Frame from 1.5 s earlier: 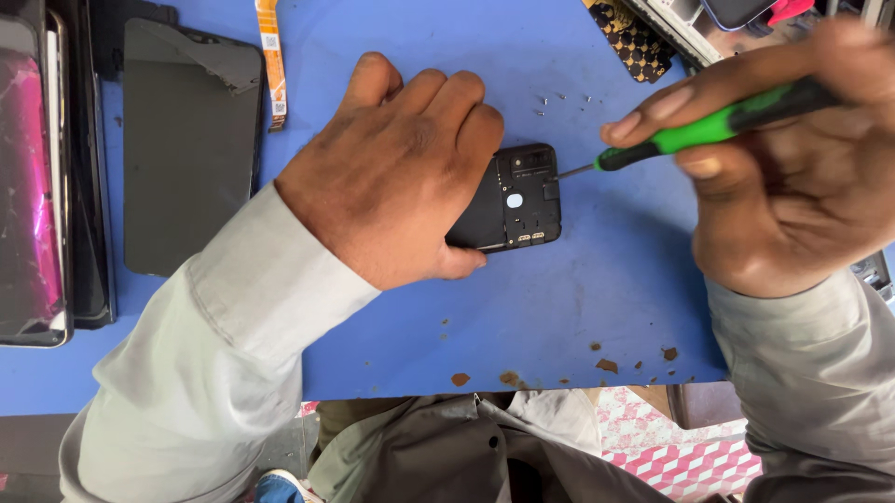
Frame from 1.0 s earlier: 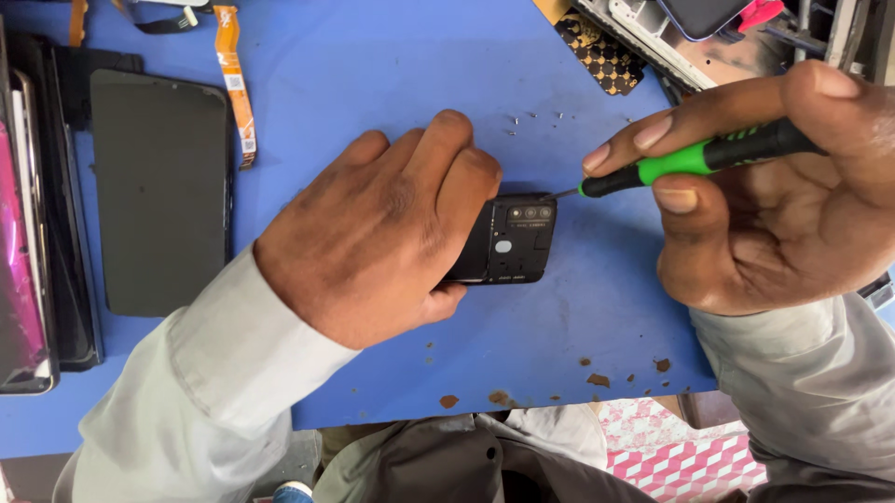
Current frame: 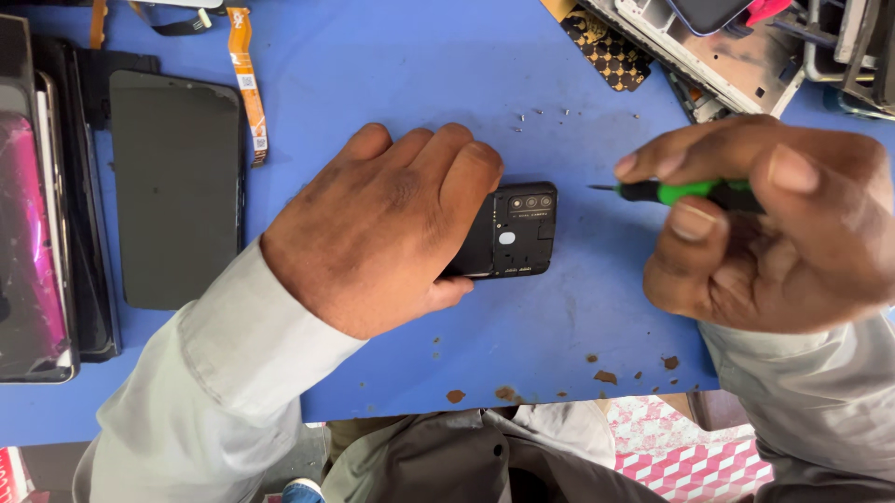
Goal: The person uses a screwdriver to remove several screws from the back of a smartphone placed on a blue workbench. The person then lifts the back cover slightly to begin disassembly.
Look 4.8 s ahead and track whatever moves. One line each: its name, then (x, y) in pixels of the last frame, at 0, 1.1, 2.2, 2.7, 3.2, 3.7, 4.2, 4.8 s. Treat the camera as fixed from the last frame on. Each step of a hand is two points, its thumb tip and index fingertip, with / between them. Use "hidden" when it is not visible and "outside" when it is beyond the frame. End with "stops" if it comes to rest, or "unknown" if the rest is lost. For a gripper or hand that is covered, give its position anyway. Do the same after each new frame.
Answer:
black smartphone with exposed back: (478, 232) (487, 212) (507, 173) (522, 191) (489, 218) (471, 192) (460, 172) (467, 155)
green and black screwdriver: (685, 193) (570, 204) (587, 188) (583, 206) (618, 246) (641, 218) (634, 232) (594, 225)
left hand: (452, 282)/(477, 177) (456, 255)/(484, 145) (461, 140)/(472, 123) (476, 154)/(478, 146) (465, 261)/(507, 157) (475, 239)/(483, 122) (468, 219)/(468, 95) unknown
right hand: (698, 194)/(795, 162) (527, 255)/(525, 141) (515, 191)/(552, 96) (578, 166)/(557, 148) (570, 180)/(551, 176) (539, 217)/(570, 135) (537, 224)/(557, 139) (527, 222)/(536, 115)

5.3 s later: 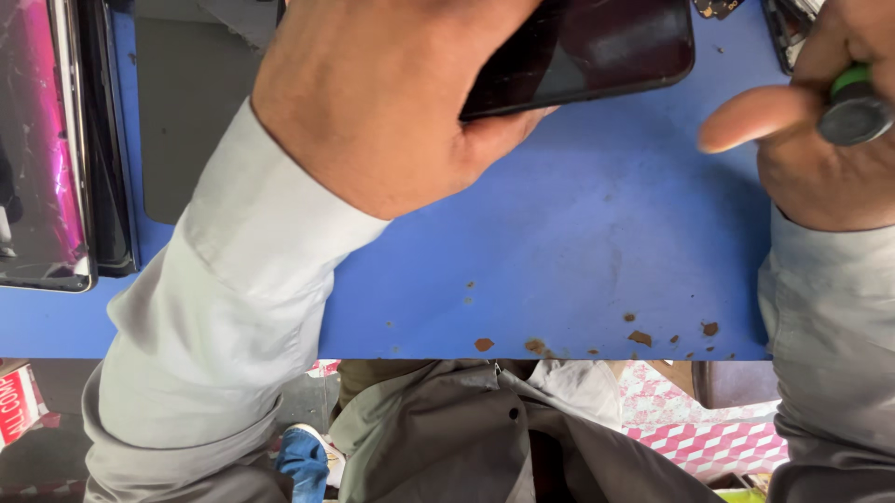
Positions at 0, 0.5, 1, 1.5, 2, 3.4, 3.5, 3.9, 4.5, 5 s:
black smartphone with exposed back: (543, 53) (588, 4) (592, 66) (580, 66) (572, 63) (544, 28) (542, 26) (613, 34) (631, 96) (614, 75)
green and black screwdriver: (853, 92) (883, 94) (815, 108) (836, 108) outside (804, 170) (853, 156) (859, 129) (857, 149) outside
left hand: (520, 117)/outside (580, 101)/(579, 47) outside/(622, 53) outside/(618, 35) (603, 153)/(596, 14) unknown
right hand: (692, 118)/(773, 8) (743, 77)/outside (742, 52)/outside (795, 18)/outside (872, 9)/outside (742, 96)/outside (813, 50)/outside (739, 68)/outside (729, 101)/outside outside

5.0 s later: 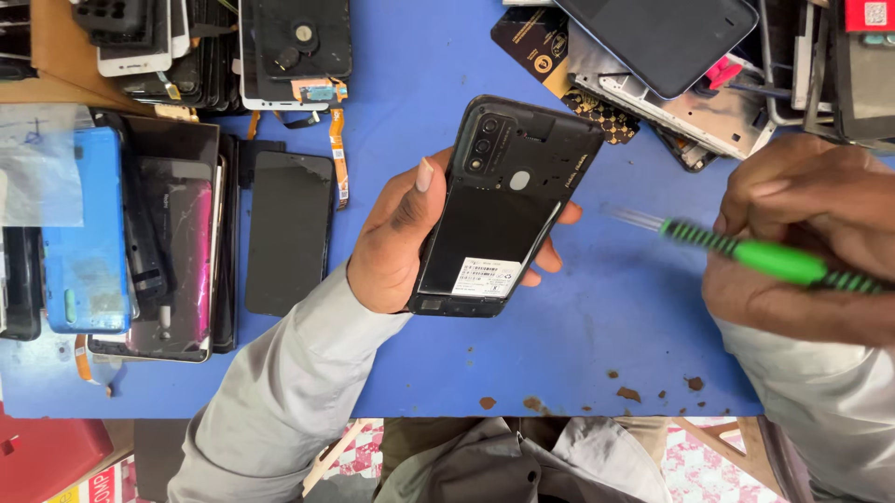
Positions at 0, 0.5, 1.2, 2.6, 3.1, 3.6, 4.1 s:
black smartphone with exposed back: (501, 212) (487, 195) (493, 196) (485, 200) (481, 198) (489, 201) (490, 199)
green and black screwdriver: (766, 257) (652, 269) (601, 277) (600, 288) (607, 278) (647, 273) (647, 273)
left hand: (415, 171)/(538, 146) (399, 156)/(524, 144) (415, 163)/(523, 157) (433, 191)/(509, 175) (435, 186)/(502, 170) (446, 187)/(510, 172) (445, 189)/(511, 173)
right hand: (830, 271)/(786, 164) (662, 364)/(680, 249) (584, 376)/(603, 271) (598, 394)/(610, 284) (596, 333)/(645, 283) (621, 329)/(706, 269) (625, 328)/(711, 272)

